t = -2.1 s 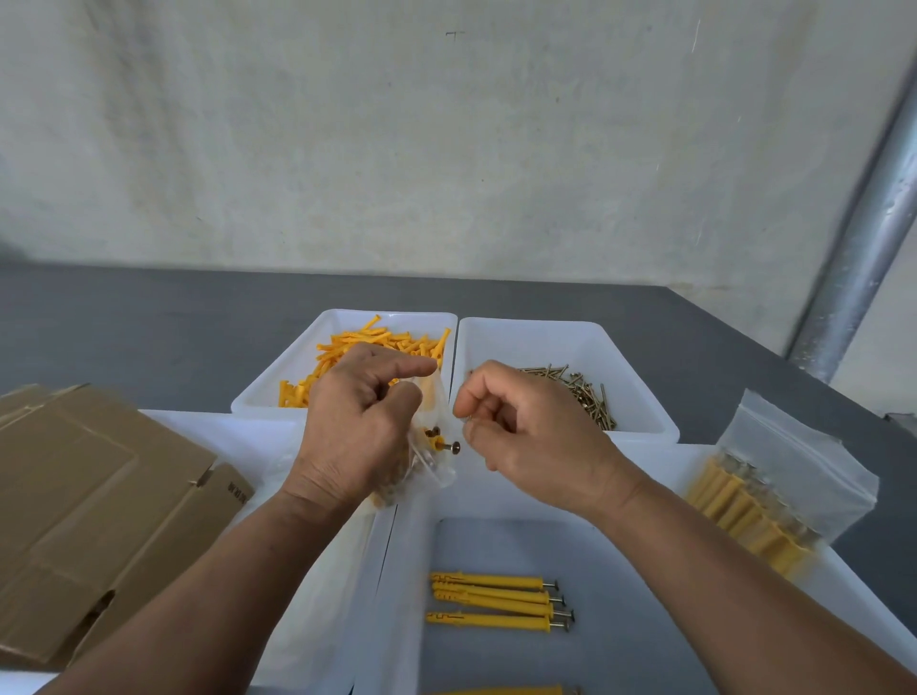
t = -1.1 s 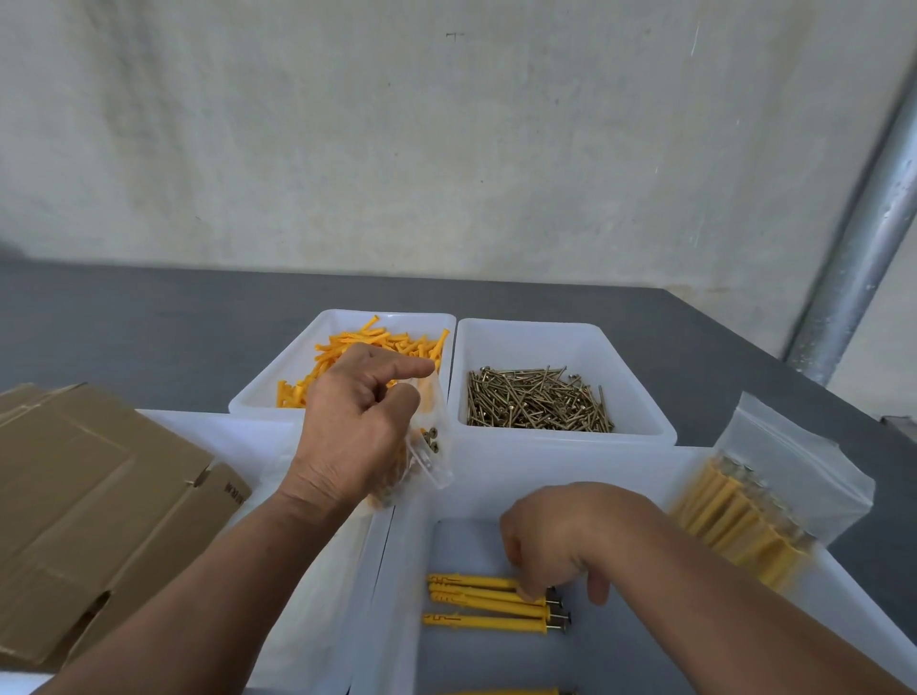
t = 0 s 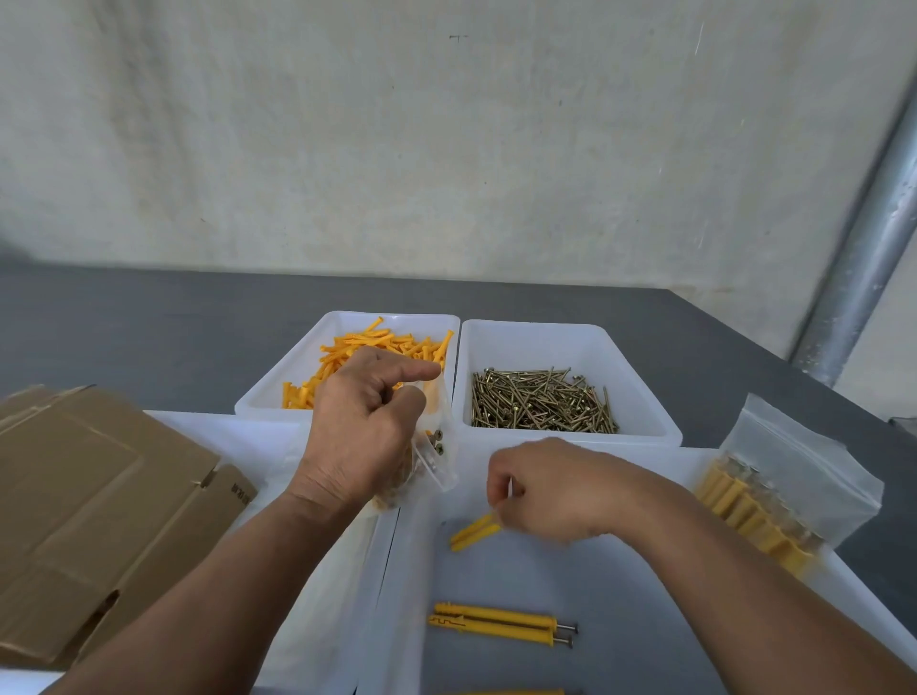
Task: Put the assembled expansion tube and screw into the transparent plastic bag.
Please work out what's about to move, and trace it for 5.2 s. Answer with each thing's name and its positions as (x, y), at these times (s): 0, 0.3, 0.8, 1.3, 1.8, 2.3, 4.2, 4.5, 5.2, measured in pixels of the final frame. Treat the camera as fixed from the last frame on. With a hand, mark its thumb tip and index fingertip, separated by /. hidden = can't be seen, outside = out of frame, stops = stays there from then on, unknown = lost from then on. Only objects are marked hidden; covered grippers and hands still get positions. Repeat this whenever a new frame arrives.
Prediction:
pair of yellow expansion tubes with screws: (487, 527) (504, 426) (476, 405) (447, 417) hidden hidden hidden hidden hidden
bunch of three yellow expansion tubes with screws: (502, 625) (502, 625) (502, 625) (502, 625) (502, 625) (502, 625) hidden hidden (496, 601)
right hand: (502, 499)/(493, 505) (526, 379)/(531, 397) (504, 376)/(506, 390) (428, 418)/(433, 398) (436, 423)/(420, 422) (515, 545)/(527, 542) unknown

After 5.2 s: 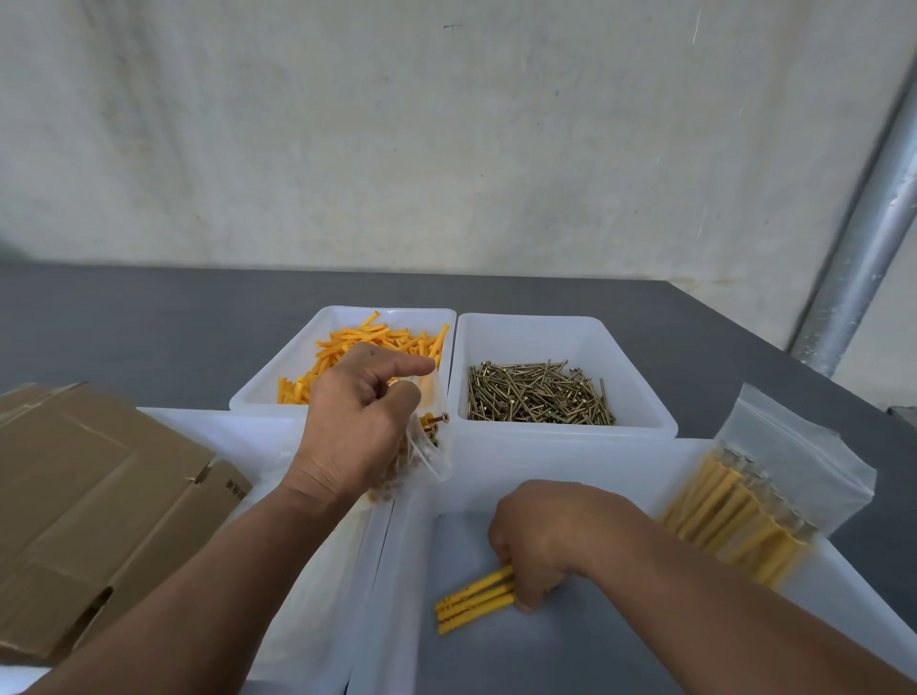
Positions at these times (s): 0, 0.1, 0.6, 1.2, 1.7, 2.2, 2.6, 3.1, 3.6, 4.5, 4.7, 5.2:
clear zip bag of yellow expansion tubes: (413, 444) (413, 444) (412, 445) (412, 445) (414, 445) (414, 446) (411, 446) (413, 446) (419, 444) (563, 529) (561, 529) (546, 474)
bunch of three yellow expansion tubes with screws: (490, 593) (491, 593) (488, 548) (481, 531) (487, 586) (483, 515) (514, 370) (478, 404) (458, 383) hidden hidden hidden
left hand: (407, 386)/(439, 359) (406, 387)/(438, 360) (406, 389)/(438, 360) (407, 389)/(439, 361) (408, 388)/(440, 361) (407, 388)/(439, 362) (409, 387)/(440, 363) (409, 388)/(441, 362) (416, 367)/(451, 341) (505, 437)/(516, 435) (502, 443)/(509, 441) (579, 500)/(584, 469)
right hand: (524, 601)/(528, 569) (528, 599)/(548, 577) (514, 556)/(516, 550) (517, 514)/(502, 529) (527, 607)/(551, 598) (501, 500)/(485, 508) (540, 368)/(522, 375) (499, 398)/(487, 407) (450, 378)/(461, 355) (521, 443)/(516, 452) (527, 455)/(514, 460) (540, 363)/(537, 361)

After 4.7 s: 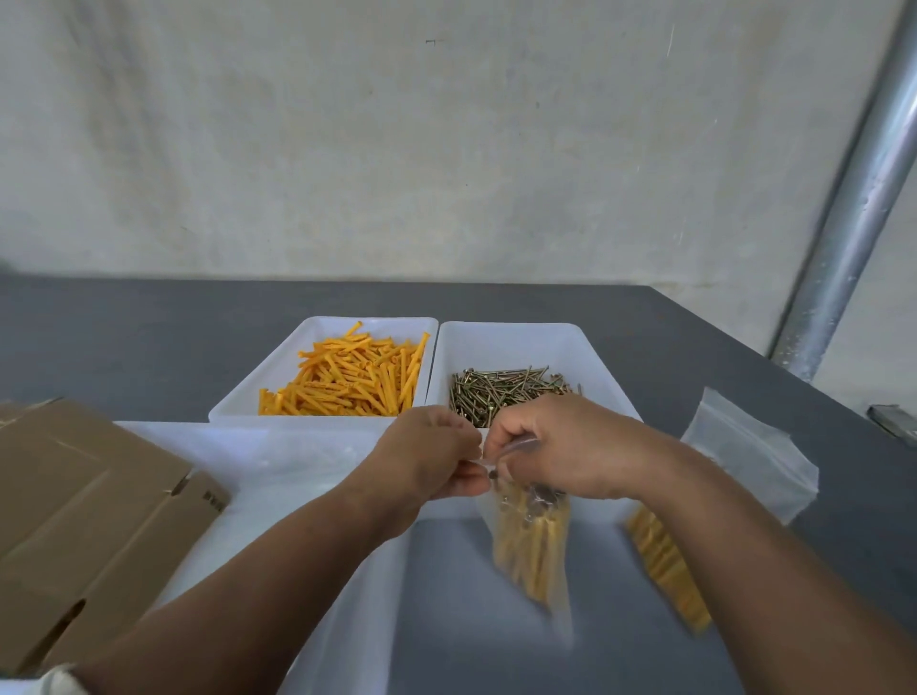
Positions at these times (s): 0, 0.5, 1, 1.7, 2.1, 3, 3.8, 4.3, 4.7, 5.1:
clear zip bag of yellow expansion tubes: (530, 530) (511, 476) (499, 438) (501, 453) (508, 493) (527, 506) (526, 497) (619, 515) (663, 520) (674, 522)
left hand: (475, 448)/(480, 445) (543, 502)/(549, 471) (508, 446)/(527, 416) (493, 466)/(512, 423) (482, 471)/(499, 439) (474, 464)/(480, 442) (461, 473)/(472, 454) (483, 468)/(474, 426) (487, 469)/(474, 424) (476, 448)/(462, 407)
right hand: (497, 459)/(484, 464) (507, 369)/(502, 368) (514, 389)/(516, 381) (527, 416)/(529, 406) (522, 450)/(523, 442) (530, 462)/(562, 448) (520, 469)/(533, 450) (645, 446)/(653, 449) (720, 452)/(710, 460) (660, 397)/(697, 409)

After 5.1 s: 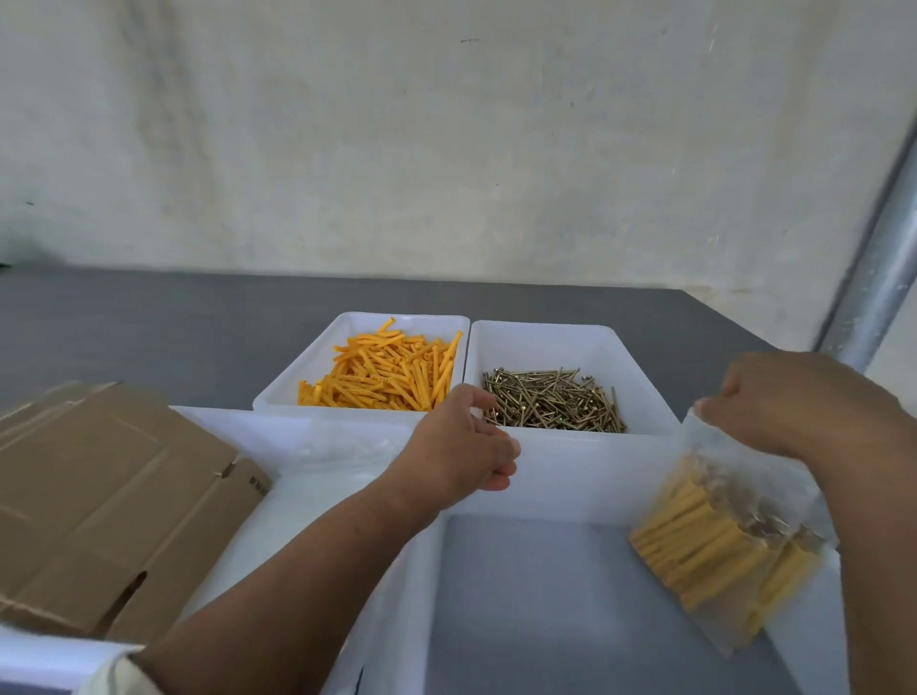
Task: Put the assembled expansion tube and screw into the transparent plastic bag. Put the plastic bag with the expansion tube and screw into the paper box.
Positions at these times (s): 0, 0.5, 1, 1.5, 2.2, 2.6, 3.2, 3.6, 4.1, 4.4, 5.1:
clear zip bag of yellow expansion tubes: (719, 530) (732, 512) stops
small brown cardboard box: (126, 512) (126, 512) (159, 522) (182, 503) (206, 381) (354, 301) (478, 374) (492, 383) (506, 402) (506, 415) (509, 435)
left hand: (515, 446)/(500, 405) (303, 383)/(270, 338) (174, 442)/(125, 407) (221, 390)/(210, 372) (216, 198)/(240, 178) (290, 117)/(306, 86) (398, 270)/(379, 257) (432, 316)/(408, 285) (437, 338)/(442, 342) (439, 327)/(452, 349) (421, 318)/(451, 344)
right hand: (704, 403)/(745, 417) (582, 400)/(597, 422) (521, 452)/(536, 474) (518, 463)/(530, 484) (522, 464)/(534, 485) (502, 405)/(501, 418) (568, 352)/(555, 344) (573, 347)/(579, 282) (568, 316)/(541, 335) (558, 326)/(548, 332) (556, 329)/(541, 351)

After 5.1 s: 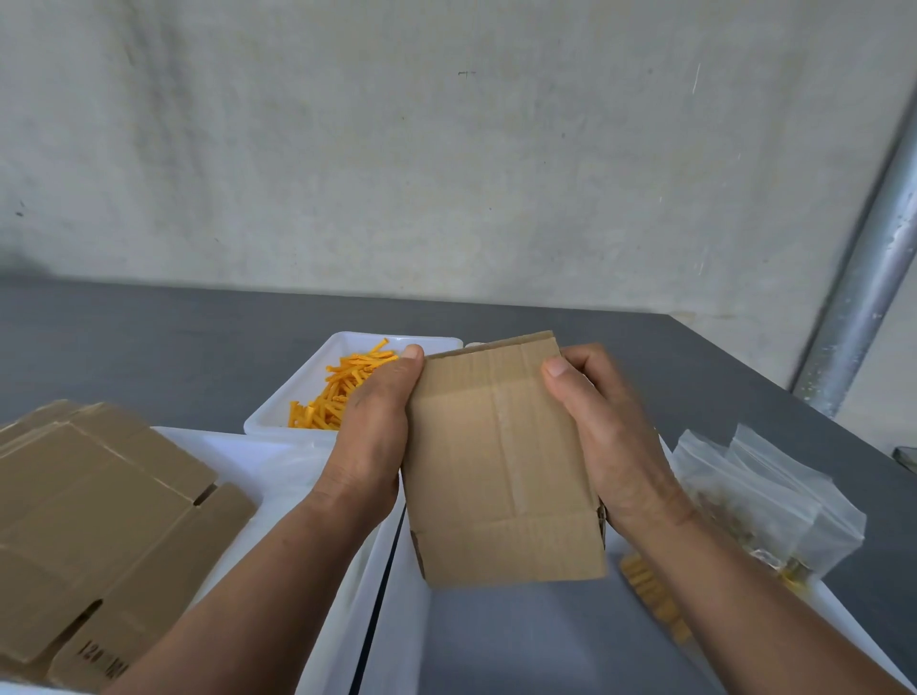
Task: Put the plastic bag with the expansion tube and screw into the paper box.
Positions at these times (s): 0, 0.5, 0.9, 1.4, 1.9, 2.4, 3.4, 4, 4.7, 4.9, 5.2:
small brown cardboard box: (503, 461) (507, 470) (518, 482) (527, 506) (508, 441) (518, 442) (509, 447) (509, 454) (516, 449) (517, 420) (509, 409)
left hand: (418, 345)/(447, 371) (424, 364)/(455, 366) (452, 357)/(473, 390) (588, 462)/(574, 363) (491, 338)/(491, 341) (467, 362)/(501, 402) (456, 369)/(507, 407) (455, 372)/(515, 416) (460, 378)/(515, 419) (438, 373)/(499, 414) (424, 373)/(491, 408)
right hand: (551, 361)/(535, 380) (555, 355)/(543, 326) (565, 358)/(544, 376) (548, 382)/(533, 397) (623, 320)/(592, 302) (596, 343)/(586, 334) (544, 355)/(531, 334) (508, 367)/(505, 329) (518, 351)/(498, 364) (591, 319)/(561, 336) (676, 426)/(699, 446)

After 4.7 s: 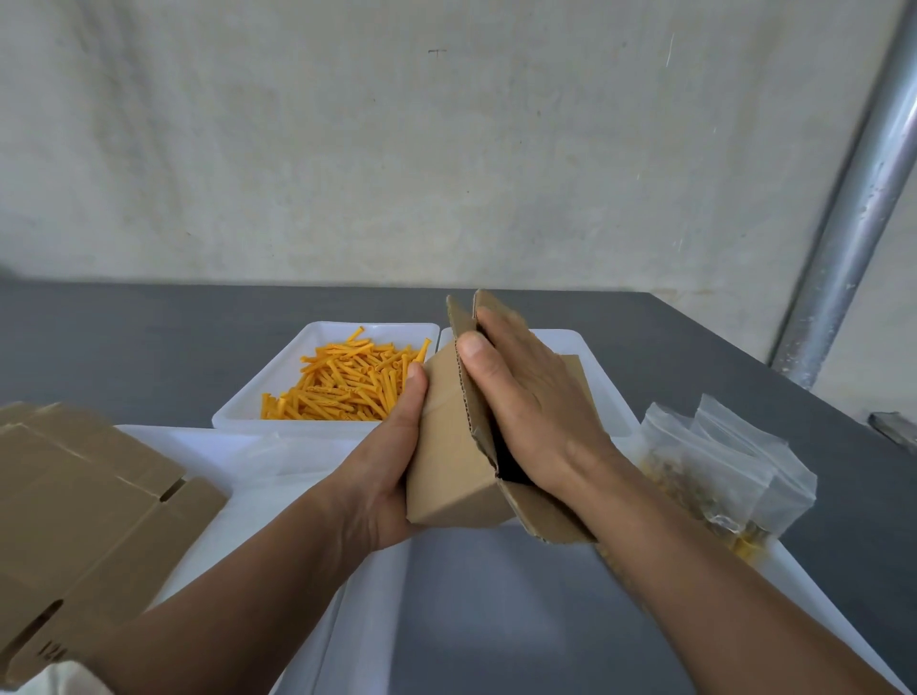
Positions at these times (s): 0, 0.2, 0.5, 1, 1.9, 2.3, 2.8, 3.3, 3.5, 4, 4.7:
clear zip bag of yellow expansion tubes: (695, 499) (695, 499) (695, 499) (624, 512) (505, 495) (499, 502) (553, 470) (607, 355) (652, 288) (578, 291) (549, 336)
small brown cardboard box: (480, 430) (481, 401) (476, 391) (459, 382) (459, 381) (458, 382) (452, 379) (465, 388) (468, 390) (473, 405) (463, 407)
left hand: (424, 362)/(484, 401) (402, 358)/(468, 396) (388, 358)/(459, 391) (376, 357)/(450, 384) (380, 357)/(450, 381) (377, 359)/(447, 380) (374, 360)/(445, 378) (391, 359)/(459, 391) (398, 359)/(463, 393) (405, 362)/(470, 400) (393, 356)/(462, 386)
right hand: (471, 330)/(458, 345) (547, 296)/(519, 314) (641, 400)/(662, 418) (586, 418)/(564, 433) (622, 448)/(610, 458) (548, 513)/(563, 505) (572, 427)/(593, 408) (656, 335)/(663, 332) (719, 295)/(740, 303) (636, 280)/(666, 298) (602, 309)/(645, 318)

